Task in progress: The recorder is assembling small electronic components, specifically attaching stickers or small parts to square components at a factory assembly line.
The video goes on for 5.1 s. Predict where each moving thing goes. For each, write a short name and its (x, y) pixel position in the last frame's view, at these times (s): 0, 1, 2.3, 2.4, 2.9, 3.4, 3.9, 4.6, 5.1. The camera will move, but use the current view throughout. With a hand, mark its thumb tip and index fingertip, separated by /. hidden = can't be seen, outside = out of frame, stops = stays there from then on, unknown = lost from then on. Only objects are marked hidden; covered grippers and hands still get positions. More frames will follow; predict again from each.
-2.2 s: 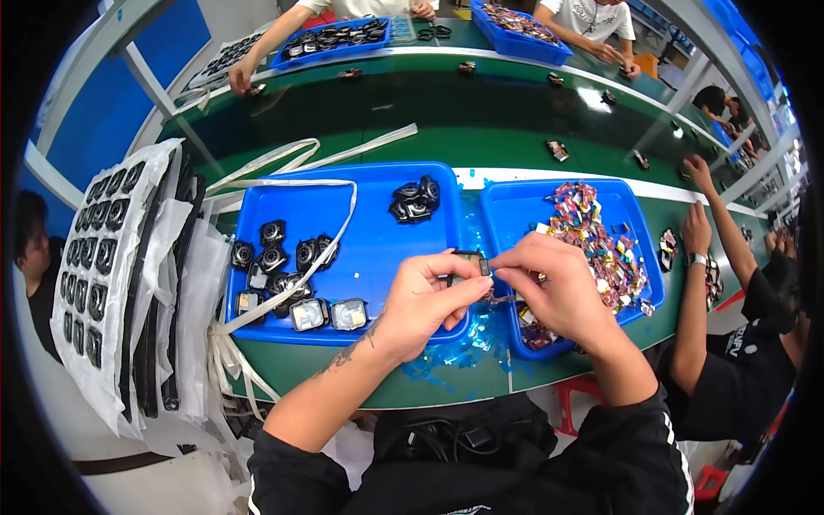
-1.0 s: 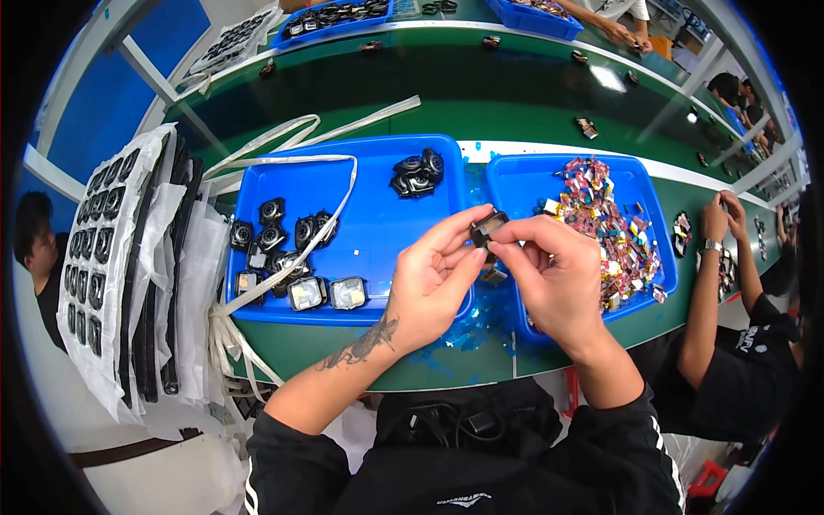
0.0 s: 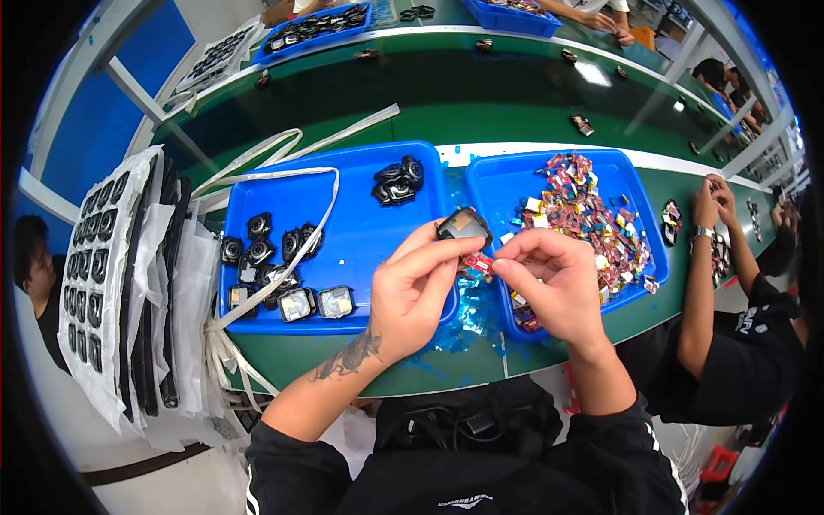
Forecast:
black square watch case: (463, 229) (480, 255) (544, 115) stops
black square watch case: (336, 303) (336, 303) (417, 246) (447, 229) (427, 212) (446, 235) (440, 253) (458, 258) (433, 243)
red circuit board with battery: (476, 265) (482, 284) (532, 111) stops
red circuit board with battery: hidden hidden hidden hidden (545, 180) (546, 206) (488, 263) (486, 270) (440, 299)
left hand: (460, 266)/(477, 236) (479, 281)/(489, 246) (414, 248)/(409, 234) (449, 234)/(446, 221) (423, 200)/(417, 180) (442, 226)/(463, 206) (479, 255)/(477, 241) (472, 258)/(483, 246) (441, 243)/(440, 232)
right hand: (500, 266)/(499, 254) (495, 283)/(514, 265) (498, 163)/(500, 159) (471, 216)/(468, 222) (544, 180)/(554, 177) (557, 198)/(563, 196) (491, 239)/(495, 231) (495, 249)/(488, 234) (452, 274)/(448, 264)

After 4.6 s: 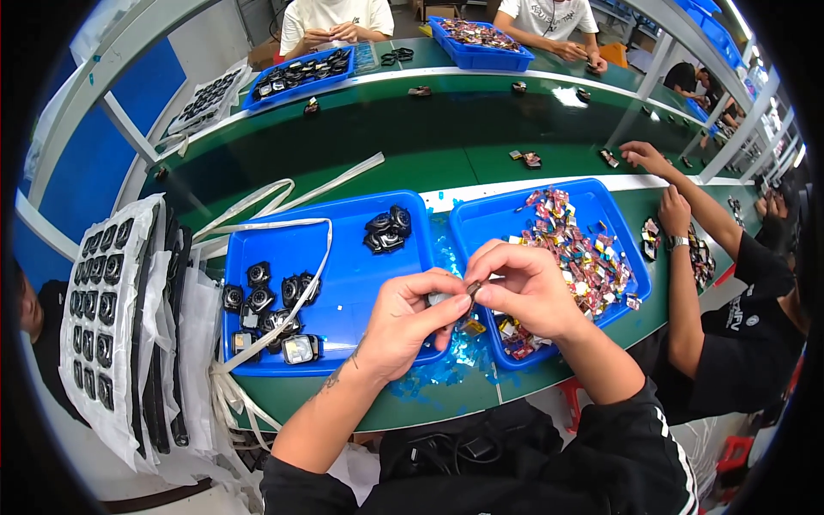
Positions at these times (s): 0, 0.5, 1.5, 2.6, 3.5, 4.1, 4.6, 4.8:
black square watch case: (447, 301) (434, 287) (469, 273) (492, 285) (498, 286) (469, 308) (497, 317) (500, 313)
red circuit board with battery: (472, 309) (459, 336) hidden (507, 323) (515, 327) (514, 342) (515, 333) (504, 325)
left hand: (460, 300)/(468, 288) (430, 287)/(429, 277) (452, 291)/(455, 255) (469, 311)/(474, 273) (464, 306)/(466, 260) (420, 322)/(440, 295) (480, 332)/(486, 323) (481, 322)/(493, 316)
right hand: (479, 290)/(472, 277) (442, 315)/(438, 306) (473, 290)/(475, 279) (487, 300)/(492, 296) (481, 294)/(491, 260) (460, 320)/(459, 316) (503, 319)/(500, 306) (502, 318)/(503, 307)

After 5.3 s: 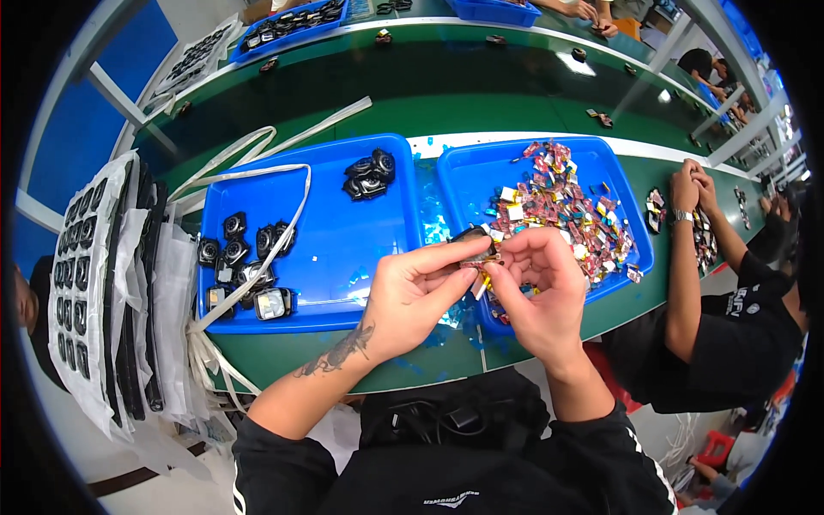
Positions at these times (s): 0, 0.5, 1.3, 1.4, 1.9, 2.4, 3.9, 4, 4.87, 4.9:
black square watch case: (474, 245) (461, 247) (486, 94) stops
black square watch case: (382, 164) (382, 164) (382, 164) (385, 164) (402, 198) (407, 213) (441, 226) (449, 228) (468, 231) (466, 230)
red circuit board with battery: (484, 270) (471, 273) (482, 86) stops
red circuit board with battery: hidden hidden hidden hidden hidden (492, 199) (469, 245) (469, 256) hidden hidden
left hand: (472, 276)/(484, 241) (467, 269)/(449, 201) (423, 247)/(421, 242) (424, 239)/(422, 233) (397, 196)/(410, 196) (420, 219)/(419, 191) (446, 246)/(441, 201) (450, 248)/(447, 204) (455, 259)/(460, 213) (455, 258)/(460, 213)
right hand: (491, 267)/(505, 248) (480, 257)/(490, 215) (396, 165)/(393, 140) (394, 183)/(387, 158) (443, 173)/(442, 161) (508, 208)/(513, 196) (484, 236)/(471, 226) (479, 253)/(467, 235) (483, 247)/(485, 242) (483, 246)/(484, 241)

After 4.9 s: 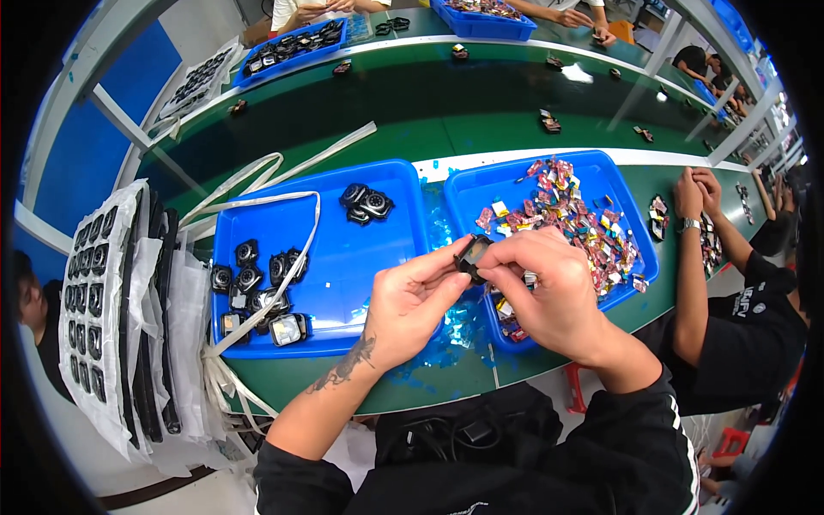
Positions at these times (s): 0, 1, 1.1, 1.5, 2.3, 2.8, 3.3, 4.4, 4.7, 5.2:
black square watch case: (475, 256) (479, 253) (459, 239) (463, 246) (475, 287) (470, 259) (467, 267) (499, 109) stops
black square watch case: (354, 196) (354, 196) (354, 196) (354, 196) (354, 196) (354, 196) (354, 196) (357, 181) (358, 176) (414, 244)
red circuit board with battery: hidden (491, 289) (475, 274) (472, 284) (495, 300) (483, 283) (473, 294) (504, 120) stops
left hand: (464, 281)/(468, 237) (460, 272)/(459, 226) (446, 258)/(444, 214) (453, 268)/(469, 240) (478, 308)/(480, 298) (468, 292)/(478, 254) (466, 286)/(456, 224) (477, 305)/(462, 315) (368, 235)/(325, 208) (407, 225)/(412, 219)
right hand: (491, 270)/(492, 266) (493, 268)/(511, 251) (494, 279)/(510, 256) (481, 300)/(487, 278) (500, 308)/(502, 295) (489, 285)/(503, 267) (481, 278)/(495, 239) (354, 220)/(360, 195) (373, 189)/(372, 182) (529, 184)/(533, 176)

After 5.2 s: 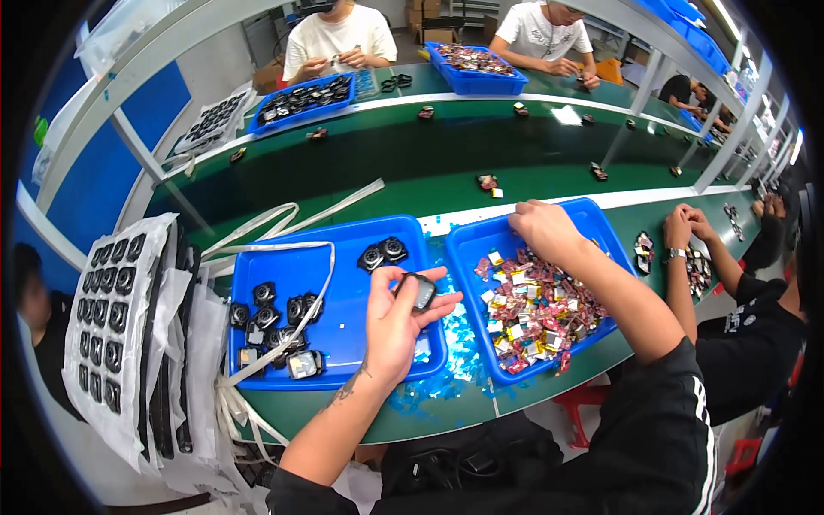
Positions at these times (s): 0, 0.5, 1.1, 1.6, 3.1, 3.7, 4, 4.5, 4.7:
black square watch case: (416, 292) (424, 294) (427, 304) (414, 290) (446, 290) (447, 285) (451, 293) (465, 309) (462, 304)
red circuit board with battery: hidden (460, 308) (466, 317) (443, 298) (447, 325) (452, 313) (465, 318) (473, 322) (468, 324)
left hand: (409, 276)/(412, 271) (463, 321)/(462, 299) (461, 329)/(459, 316) (444, 309)/(444, 287) (452, 318)/(450, 276) (441, 306)/(443, 277) (454, 327)/(464, 297) (465, 326)/(471, 320) (467, 330)/(471, 306)
right hand: (516, 234)/(519, 226) (476, 306)/(474, 299) (464, 307)/(469, 314) (462, 300)/(456, 287) (462, 303)/(469, 298) (475, 325)/(473, 308) (483, 314)/(478, 305) (485, 325)/(489, 312) (479, 318)/(492, 304)

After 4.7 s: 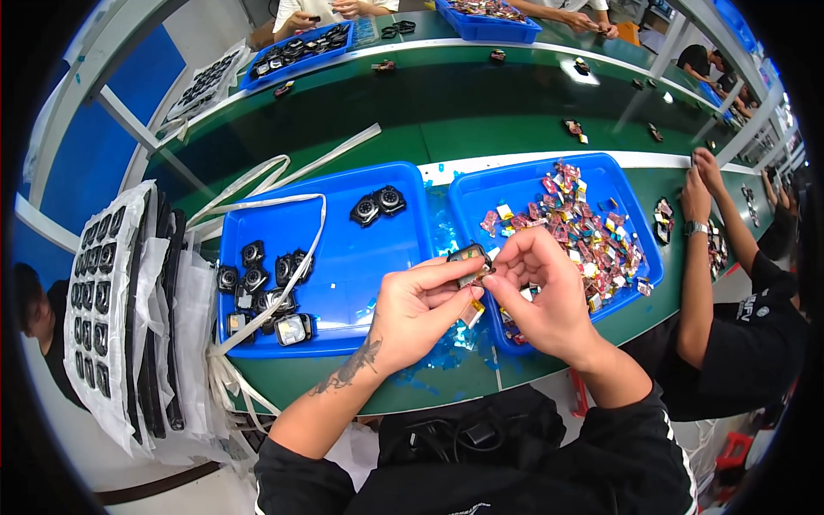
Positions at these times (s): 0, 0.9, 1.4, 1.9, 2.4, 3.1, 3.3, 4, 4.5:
black square watch case: (469, 264) (451, 242) (479, 134) (498, 127) stops
black square watch case: (389, 200) (389, 200) (389, 200) (390, 202) (424, 232) (427, 253) (430, 255) (425, 245) (422, 240)
red circuit board with battery: (475, 290) (443, 269) (467, 132) (484, 126) stops
red circuit board with battery: hidden hidden hidden hidden hidden (529, 237) (481, 272) (463, 262) (477, 291)
left hand: (475, 292)/(481, 264) (458, 273)/(428, 209) (482, 313)/(485, 307) (431, 273)/(403, 240) (417, 231)/(427, 222) (434, 251)/(444, 237) (456, 267)/(465, 255) (459, 265)/(468, 266) (424, 241)/(421, 217)
right hand: (490, 278)/(504, 263) (482, 237)/(490, 205) (485, 140)/(491, 125) (398, 199)/(399, 188) (535, 185)/(547, 179) (535, 222)/(546, 212) (494, 258)/(506, 247) (490, 279)/(476, 257) (490, 285)/(481, 268)

